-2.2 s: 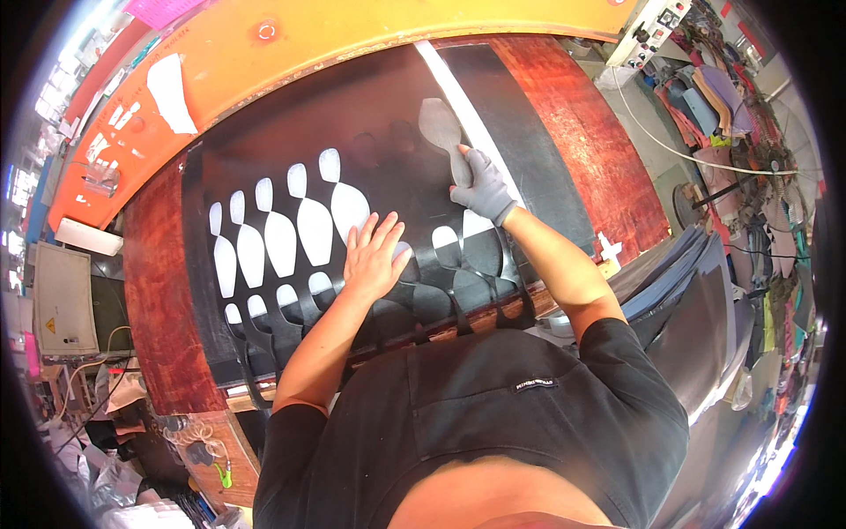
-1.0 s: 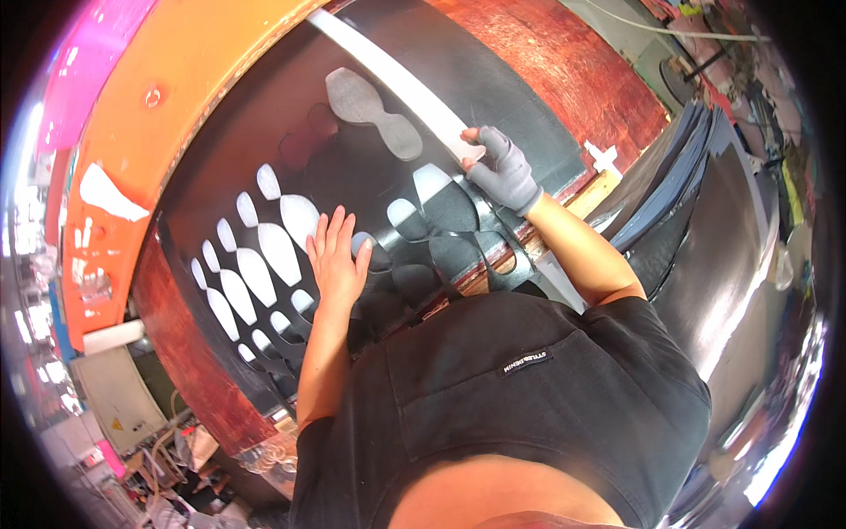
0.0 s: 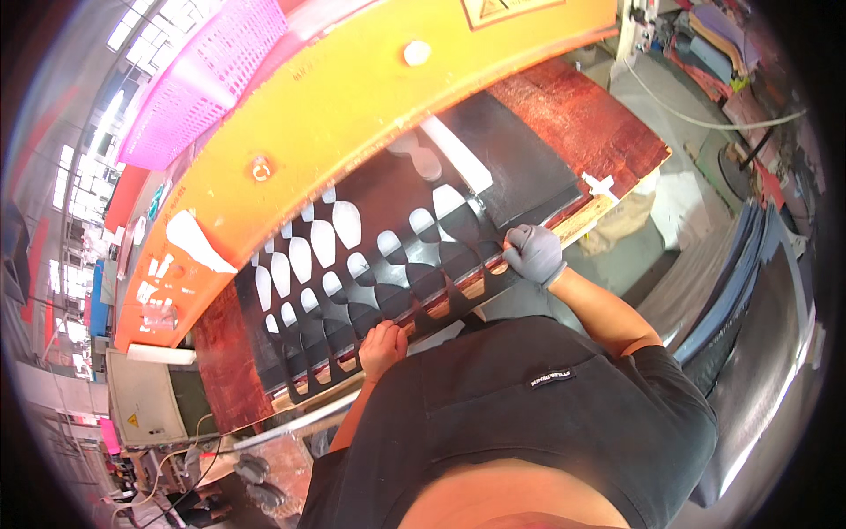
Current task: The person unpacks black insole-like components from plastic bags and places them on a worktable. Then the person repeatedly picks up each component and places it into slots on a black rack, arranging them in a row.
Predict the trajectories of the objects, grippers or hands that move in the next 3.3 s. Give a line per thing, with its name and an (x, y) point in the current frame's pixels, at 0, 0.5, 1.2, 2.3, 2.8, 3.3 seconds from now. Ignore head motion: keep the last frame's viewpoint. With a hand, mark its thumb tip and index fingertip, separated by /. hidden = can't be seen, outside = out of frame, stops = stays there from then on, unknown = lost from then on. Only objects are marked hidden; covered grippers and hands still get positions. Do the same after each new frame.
metal insole-shaped cutting die: (416, 155) hidden hidden (589, 372) (656, 343) (658, 307)
large black sheet with cutouts: (373, 231) (373, 231) (373, 231) (373, 231) (373, 231) outside
red wooden sliding press table with black mat: (403, 225) (434, 270) (522, 380) (510, 444) (495, 392) (495, 392)
left hand: (402, 330)/(398, 330) (409, 346)/(404, 350) (484, 516)/(475, 513) outside outside outside
right hand: (509, 249)/(514, 246) (529, 195)/(522, 198) (606, 442)/(609, 430) (637, 517)/(640, 502) (671, 505)/(684, 489) (651, 521)/(648, 518)

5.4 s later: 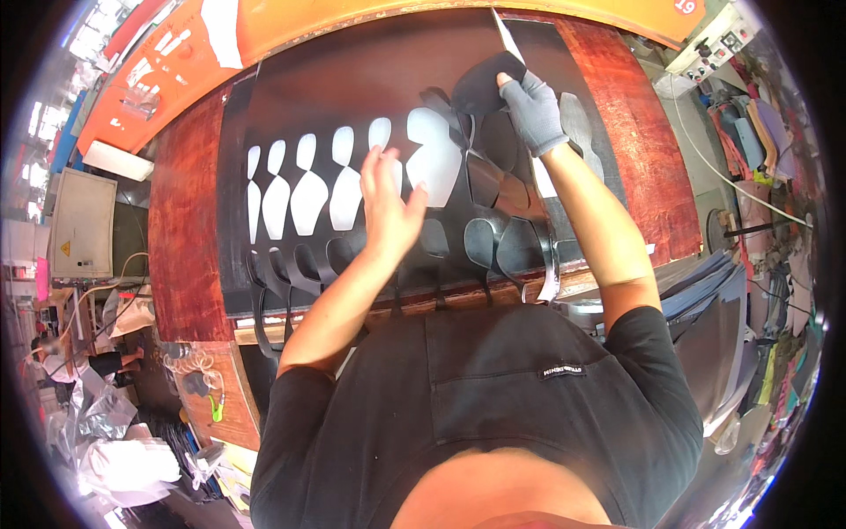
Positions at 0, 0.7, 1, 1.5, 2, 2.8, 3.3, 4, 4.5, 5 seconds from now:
large black sheet with cutouts: (394, 165) (394, 130) (394, 130) (394, 130) (394, 130) (394, 130) (394, 130) (394, 130) (394, 130) (385, 138)
bunch of black cut insoles: (486, 82) (494, 24) outside (487, 139) (595, 49) (512, 92) (525, 97) (638, 37) (402, 246) (187, 273)
left hand: (418, 184)/(386, 152) (469, 161)/(467, 163) (475, 158)/(474, 166) (463, 151)/(477, 166) (499, 127)/(469, 108) (483, 110)/(477, 106) (484, 95)/(486, 103) (487, 62)/(532, 99) (416, 176)/(426, 183) (182, 258)/(186, 260)
right hand: (499, 78)/(490, 83) (510, 17)/(507, 23) outside (504, 144)/(494, 130) (586, 64)/(588, 55) (512, 93)/(510, 98) (502, 86)/(517, 95) (605, 64)/(607, 49) (429, 247)/(411, 220) (492, 217)/(494, 182)

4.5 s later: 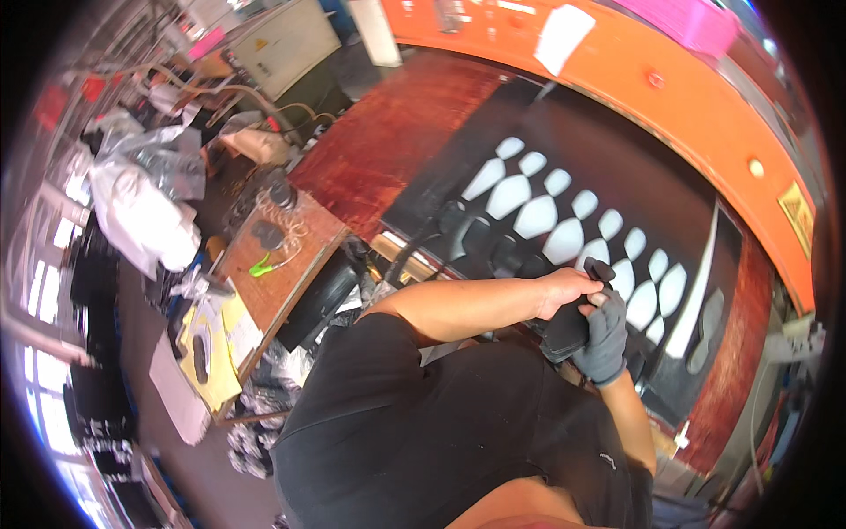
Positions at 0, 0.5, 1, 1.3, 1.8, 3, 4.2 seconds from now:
large black sheet with cutouts: (595, 218) (587, 227) (587, 246) (585, 249) (580, 264) (580, 261) (569, 267)
bunch of black cut insoles: (571, 320) (372, 174) (360, 170) stops
left hand: (601, 284)/(601, 292) (376, 160)/(376, 163) (425, 231)/(424, 224) (447, 232)/(440, 245) (399, 312)/(395, 317) (458, 212)/(455, 223) (470, 188)/(455, 190)
right hand: (575, 330)/(585, 310) (609, 342)/(628, 324) (654, 370)/(658, 374) (662, 369)/(659, 368) (629, 437)/(620, 440) (674, 354)/(674, 356) (680, 324)/(680, 335)

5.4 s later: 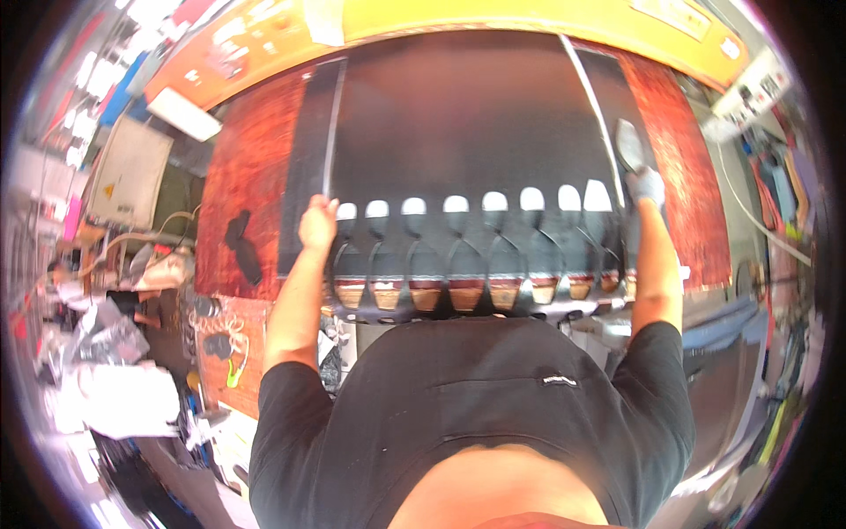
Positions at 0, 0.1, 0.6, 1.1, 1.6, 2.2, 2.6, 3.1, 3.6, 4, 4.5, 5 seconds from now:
metal insole-shaped cutting die: (632, 152) (636, 149) (405, 141) (400, 159) (379, 154) (374, 153) (373, 153) (358, 94) stops
red wooden sliding press table with black mat: (465, 175) (465, 175) (465, 175) (465, 175) (465, 175) (465, 175) (465, 175) (465, 175) (447, 145) (454, 105) (437, 97) (408, 82)
left hand: (335, 203)/(324, 204) (336, 203)/(327, 200) (350, 206)/(345, 196) (350, 205)/(348, 195) (351, 209)/(346, 197) (352, 207)/(347, 180) (353, 206)/(347, 181) (339, 207)/(330, 185) (335, 220)/(330, 224) (333, 122)/(330, 135) (339, 91)/(334, 100) (349, 77)/(344, 92)
right hand: (634, 176)/(637, 177) (638, 171)/(639, 172) (431, 140)/(417, 126) (417, 166)/(411, 152) (359, 133)/(357, 131) (367, 202)/(367, 152) (369, 204)/(366, 152) (382, 202)/(387, 150) (588, 187)/(604, 183) (584, 48)/(589, 50) (587, 89)/(592, 91) (583, 76)/(588, 85)

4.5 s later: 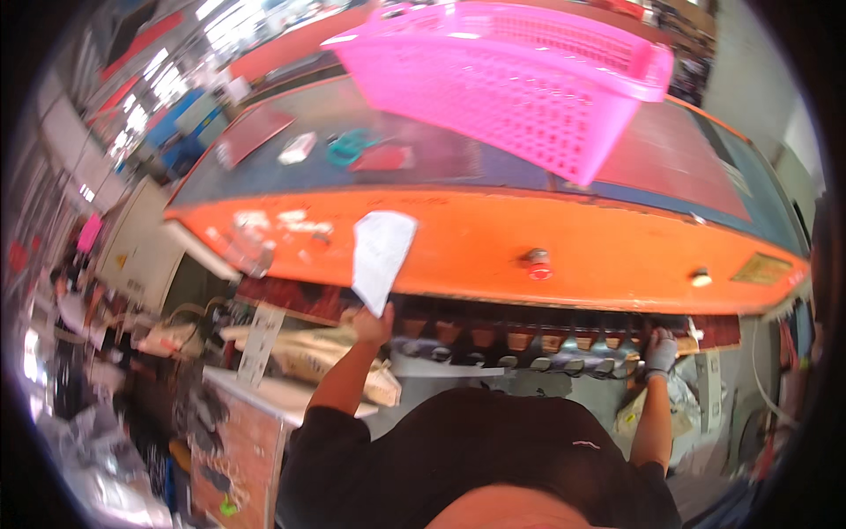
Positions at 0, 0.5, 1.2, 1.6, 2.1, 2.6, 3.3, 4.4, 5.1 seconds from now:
metal insole-shaped cutting die: (414, 344) (414, 344) (414, 344) (414, 344) (407, 395) (447, 400) (449, 394) (428, 401) (440, 405)
red wooden sliding press table with black mat: (496, 320) (462, 303) (441, 381) (395, 483) (389, 475) stops
left hand: (389, 304)/(381, 310) (404, 296)/(395, 305) (377, 446)/(366, 453) (358, 480)/(354, 479) (379, 456)/(378, 440) (385, 453)/(384, 439) (394, 443)/(395, 431) (391, 433)/(391, 419) (372, 459)/(368, 435)
right hand: (653, 333)/(656, 332) (653, 315)/(653, 317) (663, 432)/(660, 434) (573, 441)/(595, 422) (379, 416)/(400, 384) (429, 412)/(443, 379) (448, 398)/(459, 367) (435, 404)/(451, 369) (544, 491)/(552, 482)

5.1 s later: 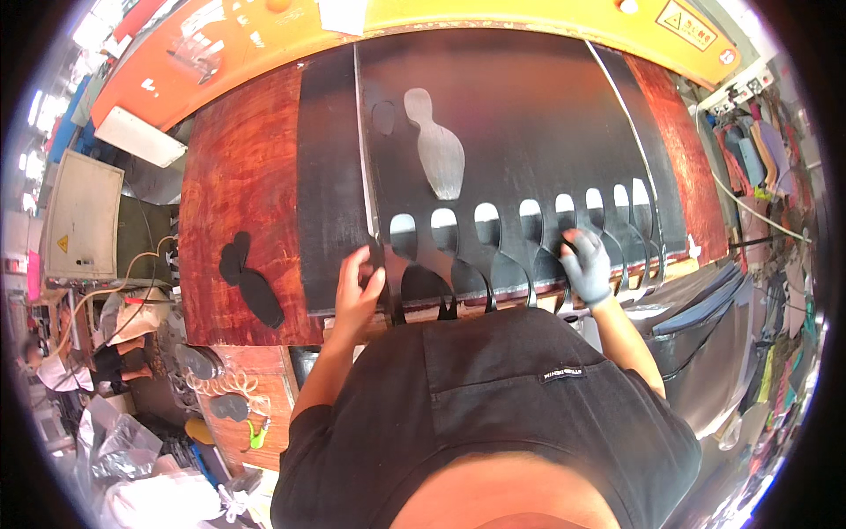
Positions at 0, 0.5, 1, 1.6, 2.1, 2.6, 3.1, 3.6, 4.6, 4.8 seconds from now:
metal insole-shaped cutting die: (436, 145) (436, 145) (436, 145) (436, 145) (436, 145) (436, 145) (436, 145) (466, 377) (497, 439) (501, 449)
red wooden sliding press table with black mat: (473, 183) (493, 170) (478, 254) (461, 270) (453, 281) (461, 343) (491, 377) stops
left hand: (381, 273)/(367, 249) (374, 294)/(372, 296) (387, 319)/(377, 327) (405, 355)/(389, 351) (413, 414)/(400, 415) (423, 492)/(414, 495) (423, 490)/(414, 484) (419, 480)/(412, 473) (417, 476)/(409, 467) (409, 492)/(398, 482)
right hand: (566, 248)/(570, 235) (590, 261)/(595, 256) (713, 251)/(708, 241) (649, 311)/(646, 306) (647, 350)/(645, 345) (638, 420)/(637, 416) (550, 450)/(569, 435) (452, 472)/(468, 439) (492, 456)/(511, 428) (545, 478)/(559, 465)

